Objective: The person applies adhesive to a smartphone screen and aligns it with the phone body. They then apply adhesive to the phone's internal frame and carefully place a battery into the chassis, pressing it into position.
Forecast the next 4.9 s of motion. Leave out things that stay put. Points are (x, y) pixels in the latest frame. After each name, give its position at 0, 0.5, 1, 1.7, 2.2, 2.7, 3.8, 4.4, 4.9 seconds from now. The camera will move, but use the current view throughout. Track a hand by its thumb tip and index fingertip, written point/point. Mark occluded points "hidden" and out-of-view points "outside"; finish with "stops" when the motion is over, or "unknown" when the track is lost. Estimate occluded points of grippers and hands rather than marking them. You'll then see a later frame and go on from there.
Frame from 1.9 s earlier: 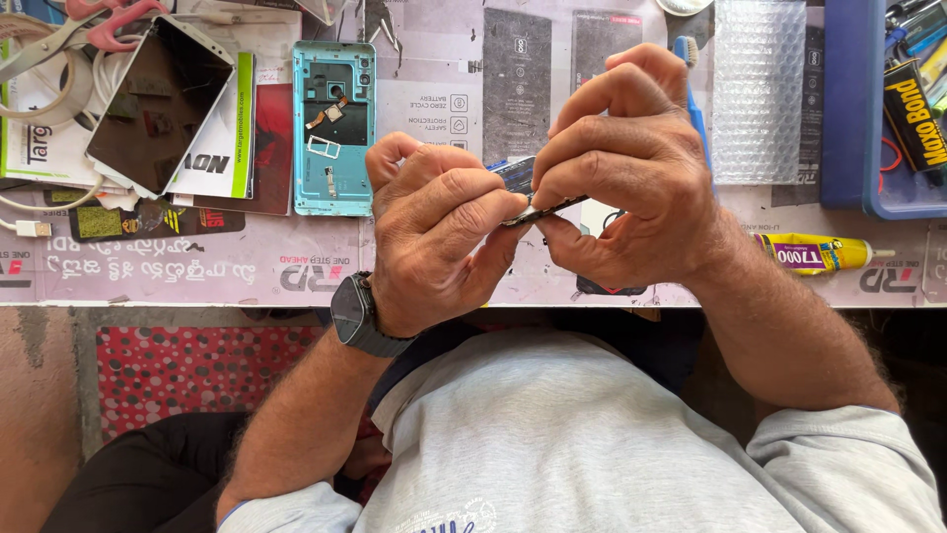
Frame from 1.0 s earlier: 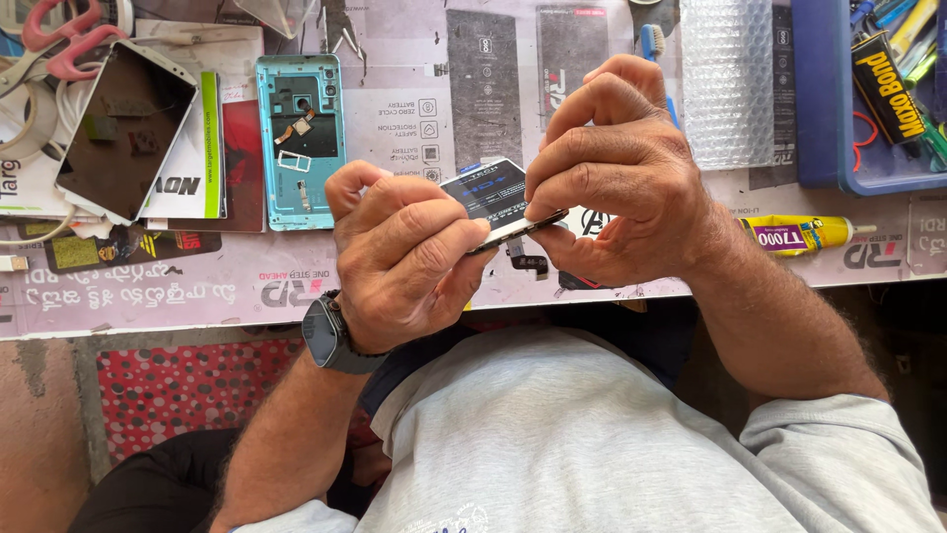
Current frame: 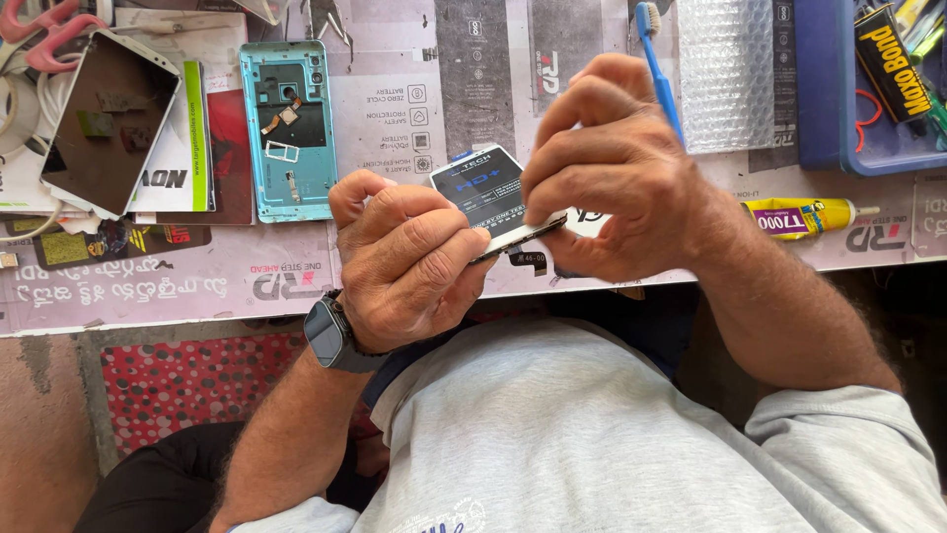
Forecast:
white smartphone with open back: (490, 197) (493, 205) (482, 222) (476, 201) (515, 228) (555, 202) (567, 191) (560, 202) (546, 209)
left hand: (503, 247)/(486, 241) (497, 273)/(474, 246) (456, 199)/(468, 179) (458, 213)/(452, 158) (506, 243)/(501, 208) (530, 215)/(530, 192) (575, 216)/(558, 167) (562, 210)/(546, 194) (546, 215)/(528, 203)
right hand: (534, 215)/(546, 222) (542, 228)/(552, 229) (552, 312)/(547, 311) (532, 254)/(568, 133) (538, 213)/(625, 78) (563, 204)/(605, 119) (569, 207)/(587, 192) (558, 206)/(576, 195) (562, 212)/(577, 202)

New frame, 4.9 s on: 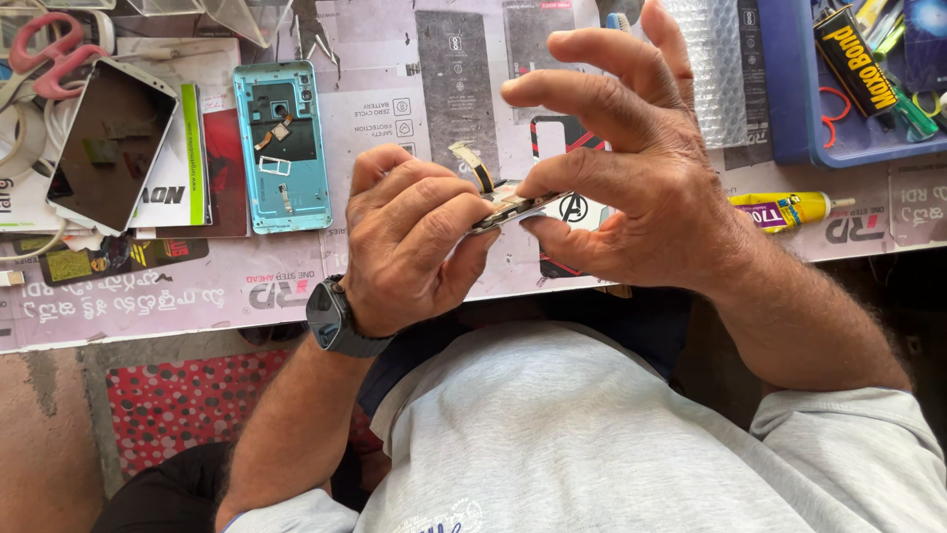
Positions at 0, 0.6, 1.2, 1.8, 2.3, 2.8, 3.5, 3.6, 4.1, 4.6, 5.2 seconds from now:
white smartphone with open back: (507, 212) (508, 210) (495, 211) (479, 199) (457, 199) (436, 185) (487, 147) (489, 129) (510, 112) (516, 95) (522, 111)
left hand: (506, 217)/(487, 206) (509, 220)/(487, 207) (498, 223)/(475, 210) (478, 210)/(455, 199) (447, 218)/(418, 198) (395, 180)/(368, 160) (392, 98)/(404, 98) (426, 114)/(426, 128) (495, 133)/(497, 120) (462, 111)/(503, 125) (497, 169)/(505, 137)
right hand: (527, 215)/(539, 204) (527, 214)/(545, 206) (527, 210)/(539, 202) (495, 204)/(498, 154) (464, 213)/(478, 188) (481, 192)/(492, 181) (530, 142)/(535, 150) (536, 129)/(544, 140) (551, 102)/(531, 109) (560, 134)/(536, 111) (562, 148)/(549, 127)

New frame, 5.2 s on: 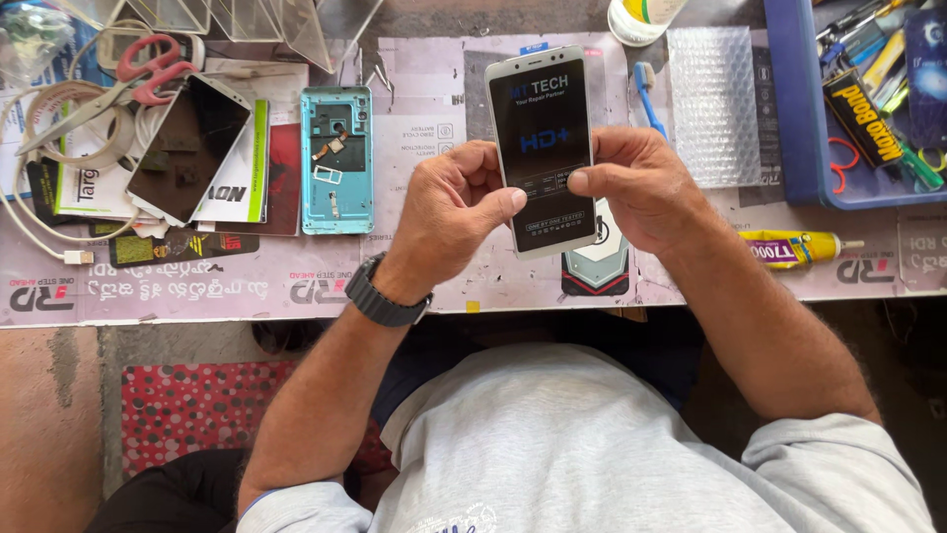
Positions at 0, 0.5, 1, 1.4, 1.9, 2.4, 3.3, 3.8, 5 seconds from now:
white smartphone with open back: (543, 151) (529, 153) (503, 145) (498, 157) (473, 196) (468, 200) (495, 200) (539, 184) (531, 192)
left hand: (519, 198)/(527, 171) (509, 178)/(481, 142) (536, 173)/(482, 139) (519, 178)/(486, 127) (444, 221)/(483, 143) (437, 226)/(490, 148) (454, 220)/(478, 178) (514, 239)/(519, 182) (510, 229)/(510, 201)
right hand: (576, 184)/(566, 167) (555, 191)/(560, 190) (515, 189)/(535, 193) (515, 233)/(535, 170) (617, 214)/(613, 185) (519, 260)/(544, 196) (508, 253)/(511, 158) (517, 235)/(539, 154) (511, 213)/(547, 139)

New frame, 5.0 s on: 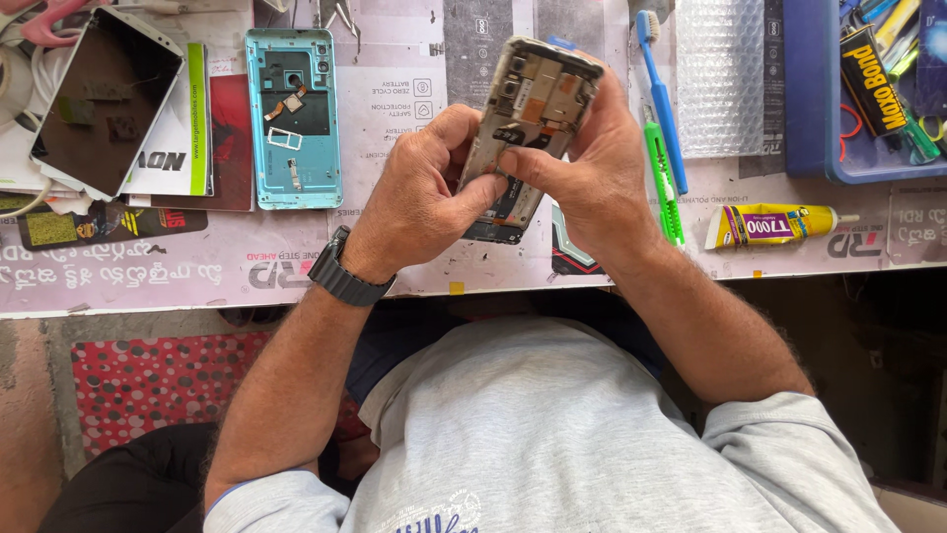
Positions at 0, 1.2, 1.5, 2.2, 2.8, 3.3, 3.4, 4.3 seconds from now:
white smartphone with open back: (525, 136) (502, 123) (495, 134) (476, 149) (478, 149) (541, 108) stops
yellow T7000 glue tube: (769, 225) (769, 225) (769, 225) (770, 252) (662, 99) (692, 120) (706, 140) (752, 184)
small white glue cap: (849, 218) hidden hidden hidden (537, 165) (578, 142) (587, 144) (651, 178)
left hand: (499, 180)/(500, 147) (487, 181)/(474, 113) (482, 191)/(466, 126) (473, 205)/(452, 133) (449, 198)/(430, 118) (570, 154)/(551, 150) (575, 143)/(543, 165) (638, 193)/(632, 174)
right hand: (502, 161)/(545, 70) (650, 162)/(676, 128) (838, 204)/(848, 186) (791, 247)/(774, 231) (634, 103)/(629, 95) (665, 129)/(651, 105) (672, 144)/(666, 117) (721, 180)/(713, 155)

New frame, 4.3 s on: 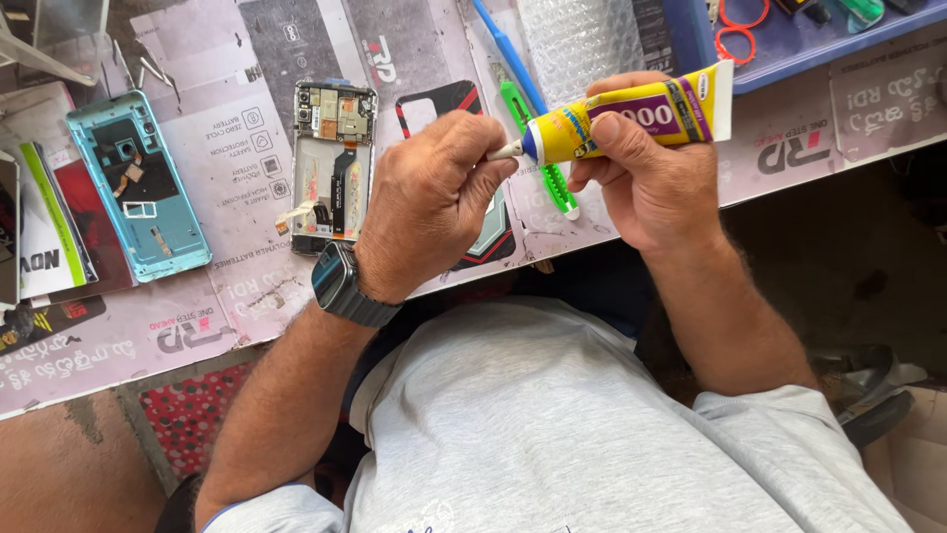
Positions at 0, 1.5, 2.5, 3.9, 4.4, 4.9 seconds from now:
yellow T7000 glue tube: (633, 120) (569, 118) (315, 108) (300, 131) (297, 151) (303, 144)
left hand: (514, 163)/(498, 146) (414, 267)/(372, 263) (318, 229)/(309, 216) (322, 246)/(332, 257) stops
right hand: (610, 119)/(601, 88) (593, 113)/(590, 89) (355, 150)/(358, 107) (356, 177)/(355, 131) (353, 189)/(351, 140) (359, 179)/(362, 135)

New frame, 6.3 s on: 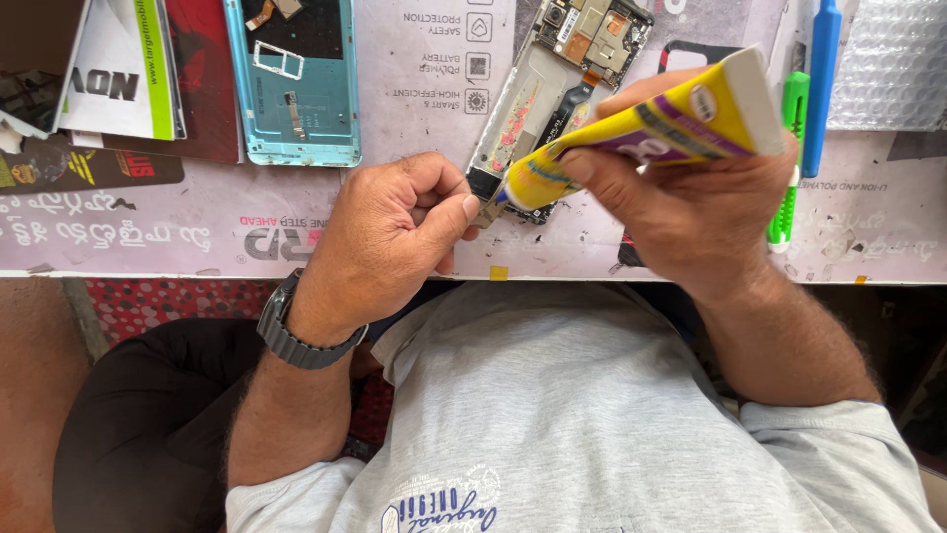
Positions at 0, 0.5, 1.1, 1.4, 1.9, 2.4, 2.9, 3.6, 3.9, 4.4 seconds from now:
yellow T7000 glue tube: (645, 136) (667, 113) (695, 77) (677, 82) (677, 81) (665, 160) (629, 175) (648, 168) (652, 154) (675, 119)
right hand: (580, 157)/(620, 107) (593, 136)/(633, 88) (620, 105)/(657, 57) (608, 108)/(638, 60) (608, 108)/(639, 64) (593, 176)/(635, 133) (567, 185)/(604, 141) (582, 177)/(624, 134) (588, 165)/(632, 115) (602, 137)/(644, 88)

